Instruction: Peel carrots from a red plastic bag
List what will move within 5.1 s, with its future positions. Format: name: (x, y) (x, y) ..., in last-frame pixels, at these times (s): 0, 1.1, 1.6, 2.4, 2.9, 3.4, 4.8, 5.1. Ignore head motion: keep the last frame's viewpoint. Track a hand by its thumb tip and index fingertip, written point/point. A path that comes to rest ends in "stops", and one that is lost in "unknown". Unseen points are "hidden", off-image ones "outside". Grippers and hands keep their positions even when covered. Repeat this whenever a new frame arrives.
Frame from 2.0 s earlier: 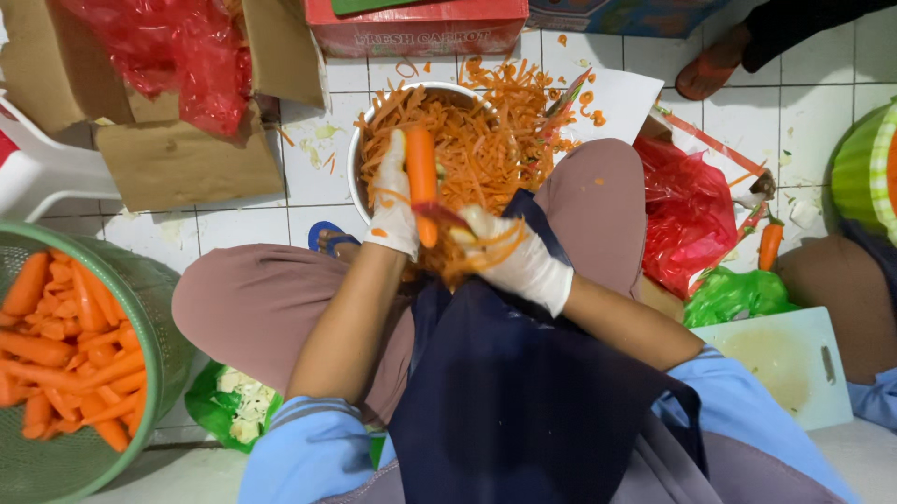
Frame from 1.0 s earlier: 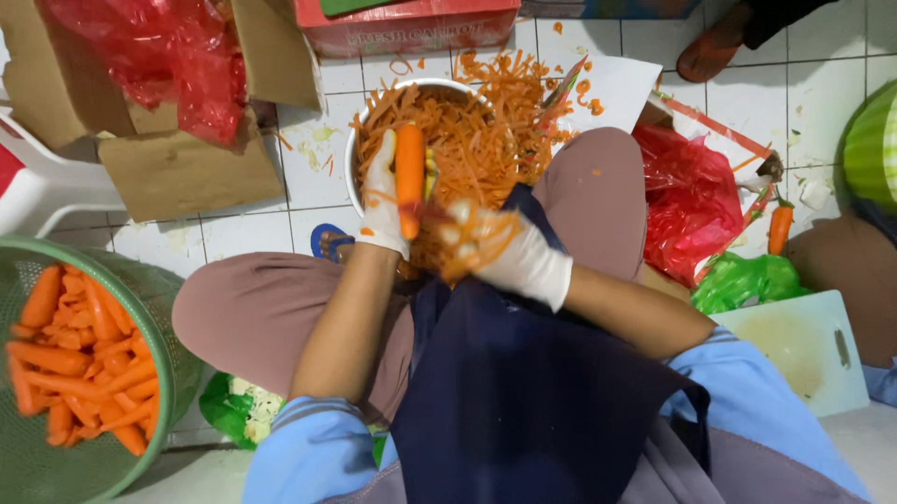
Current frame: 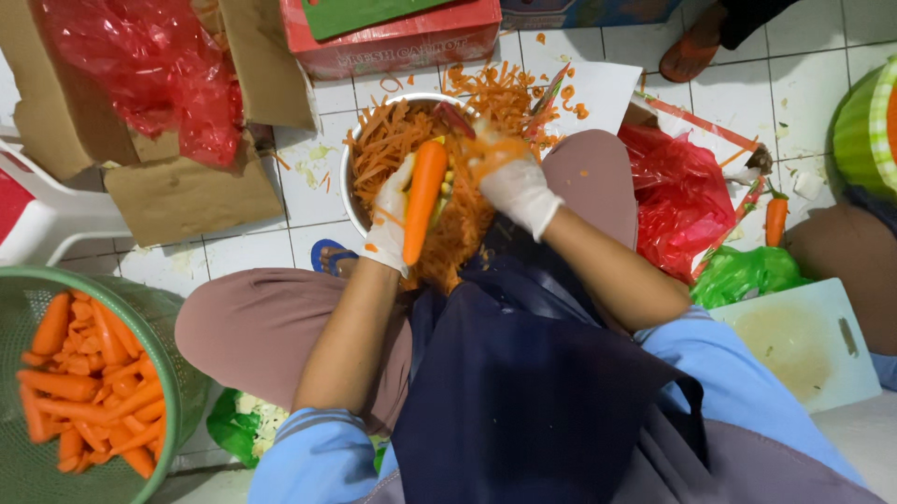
long carrot: (423, 197) (430, 200) (423, 199) (415, 189) (416, 183) (416, 206) (398, 184) (410, 202)
red vegetable peeler: (468, 137) (472, 138) (465, 156) (476, 161) (442, 234) (471, 106) (425, 211) (448, 147)
left hand: (415, 163)/(437, 166) (421, 166)/(438, 165) (428, 158)/(448, 167) (404, 155)/(429, 156) (406, 157)/(421, 160) (406, 164)/(429, 157) (387, 152)/(412, 158) (404, 162)/(431, 173)
right hand: (461, 172)/(467, 162) (479, 159)/(482, 144) (468, 182)/(466, 163) (475, 173)/(485, 166) (451, 254)/(455, 244) (463, 143)/(455, 102) (438, 232)/(454, 228) (457, 182)/(466, 173)

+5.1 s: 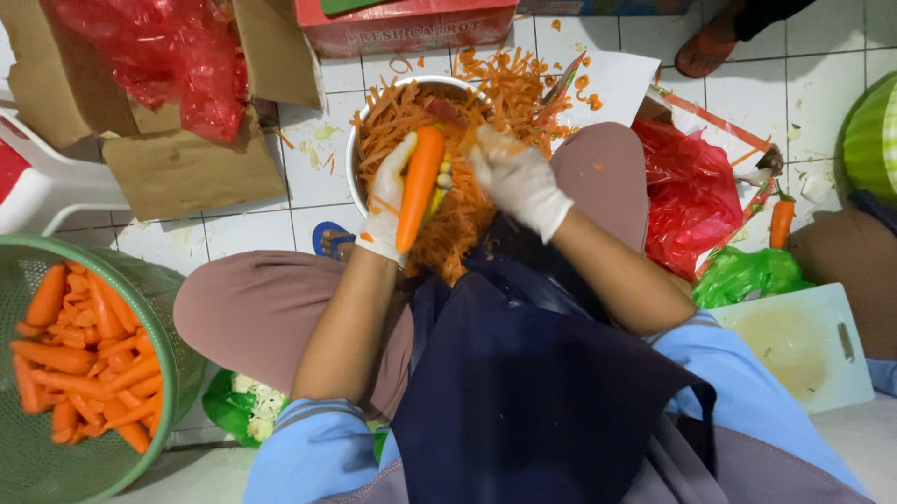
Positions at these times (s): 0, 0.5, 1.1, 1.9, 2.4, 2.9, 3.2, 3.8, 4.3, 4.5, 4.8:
long carrot: (419, 185) (428, 188) (431, 178) (431, 188) (437, 192) (441, 178) (442, 174) (439, 186) (429, 183) (437, 185) (439, 185)
red vegetable peeler: (461, 129) (463, 167) (454, 191) (489, 142) (476, 157) (478, 166) (477, 164) (475, 169) (462, 186) (474, 174) (476, 170)
left hand: (415, 143)/(442, 156) (420, 137)/(451, 149) (420, 132)/(452, 155) (425, 152)/(452, 148) (435, 143)/(464, 158) (457, 186)/(447, 168) (459, 200)/(451, 185) (450, 188)/(433, 188) (430, 194)/(422, 189) stops
right hand: (468, 166)/(478, 157) (468, 191)/(483, 185) (459, 218)/(467, 199) (484, 171)/(496, 143) (488, 174)/(485, 172) (487, 197)/(493, 174) (497, 179)/(492, 177) (471, 198)/(488, 185) (465, 207)/(479, 198) (471, 203)/(487, 195) (483, 197)/(494, 185)

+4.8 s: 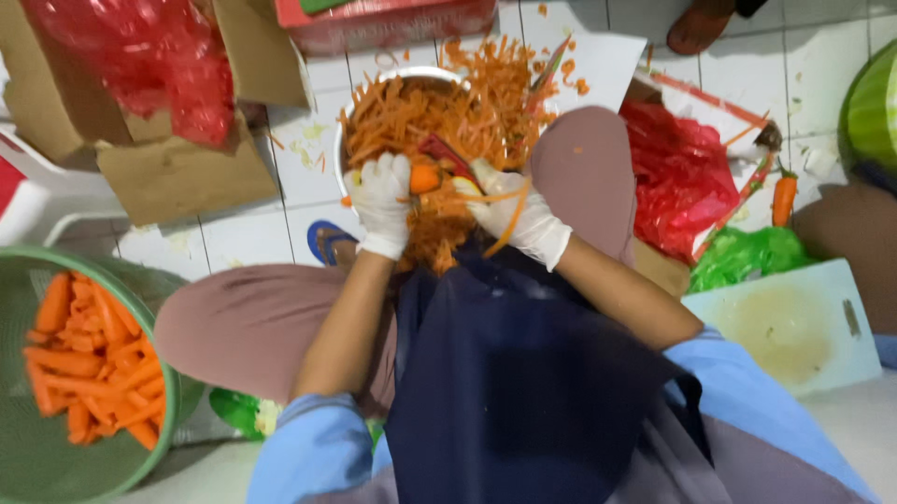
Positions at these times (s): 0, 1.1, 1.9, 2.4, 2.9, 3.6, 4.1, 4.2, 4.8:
long carrot: (419, 179) (409, 161) (418, 180) (414, 196) (391, 155) (374, 151) (373, 150) (388, 140) (624, 132)
red vegetable peeler: (454, 162) (442, 159) (459, 150) (456, 148) (458, 174) (453, 148) (461, 166) (474, 140) (649, 161)
left hand: (406, 191)/(404, 183) (406, 183)/(402, 177) (440, 203)/(434, 191) (442, 223)/(444, 200) (360, 141)/(374, 122) (338, 121)/(354, 140) (322, 116)/(346, 131) (337, 113)/(361, 125) (513, 128)/(515, 121)
right hand: (462, 189)/(474, 177) (449, 193)/(460, 171) (461, 181)/(471, 171) (459, 182)/(471, 165) (427, 205)/(437, 190) (452, 177)/(454, 169) (449, 180)/(458, 169) (455, 171)/(465, 160) (627, 163)/(622, 163)

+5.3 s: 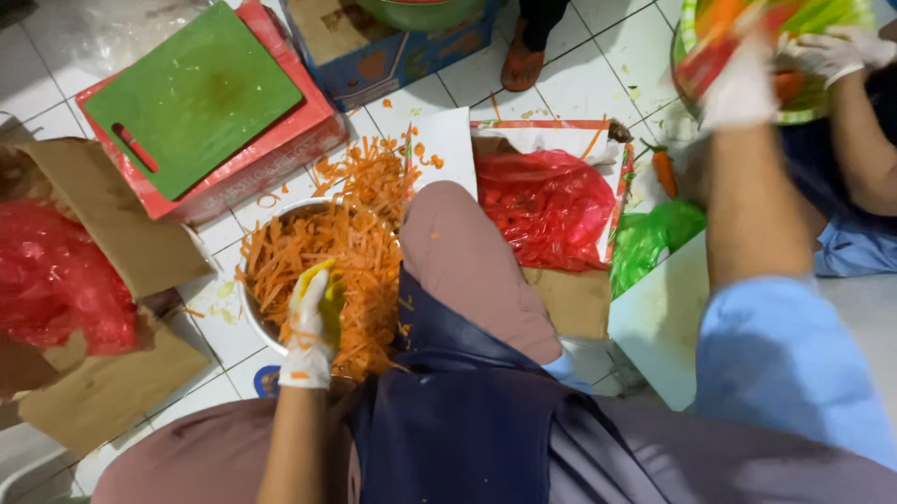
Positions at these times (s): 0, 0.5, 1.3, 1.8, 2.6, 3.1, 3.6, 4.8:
red vegetable peeler: (729, 49) (560, 114) (521, 176) (501, 207) (370, 287) (351, 301) (335, 323) (318, 258)
tapered carrot: hidden hidden hidden hidden (365, 275) (300, 264) (287, 266) (309, 298)
left hand: (325, 281)/(328, 272) (308, 310)/(312, 302) (320, 317)/(322, 310) (325, 306)/(326, 298) (346, 243)/(375, 237) (263, 248)/(286, 239) (249, 246)/(262, 241) (286, 271)/(307, 264)
right hand: (704, 68)/(681, 97) (528, 128)/(546, 151) (483, 213)/(498, 212) (503, 237)/(507, 217) (359, 291)/(356, 263) (364, 335)/(366, 305) (349, 345)/(355, 329) (339, 290)/(347, 267)

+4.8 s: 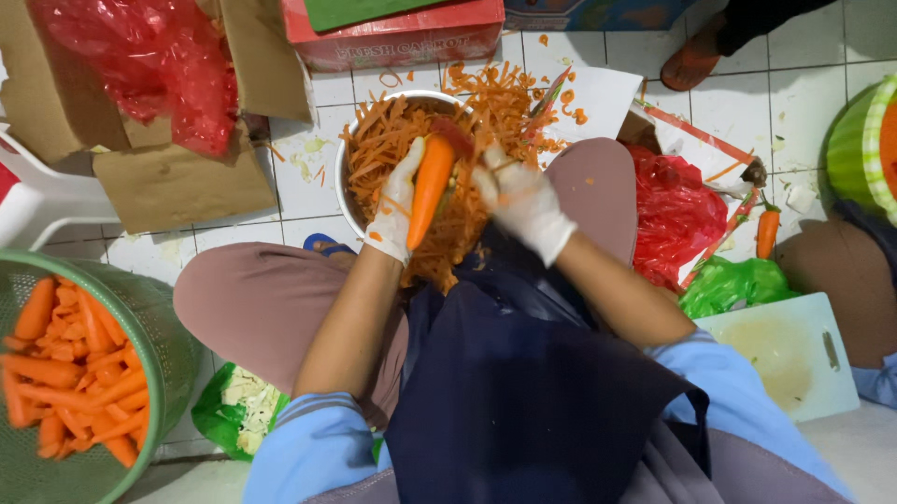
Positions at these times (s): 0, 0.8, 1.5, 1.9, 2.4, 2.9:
red vegetable peeler: (467, 150) (449, 213) (485, 128) (431, 214) (477, 145) (469, 160)
right hand: (471, 190)/(485, 172) (458, 232)/(476, 231) (483, 168)/(497, 172) (440, 244)/(455, 237) (478, 185)/(496, 181) (475, 192)/(492, 177)

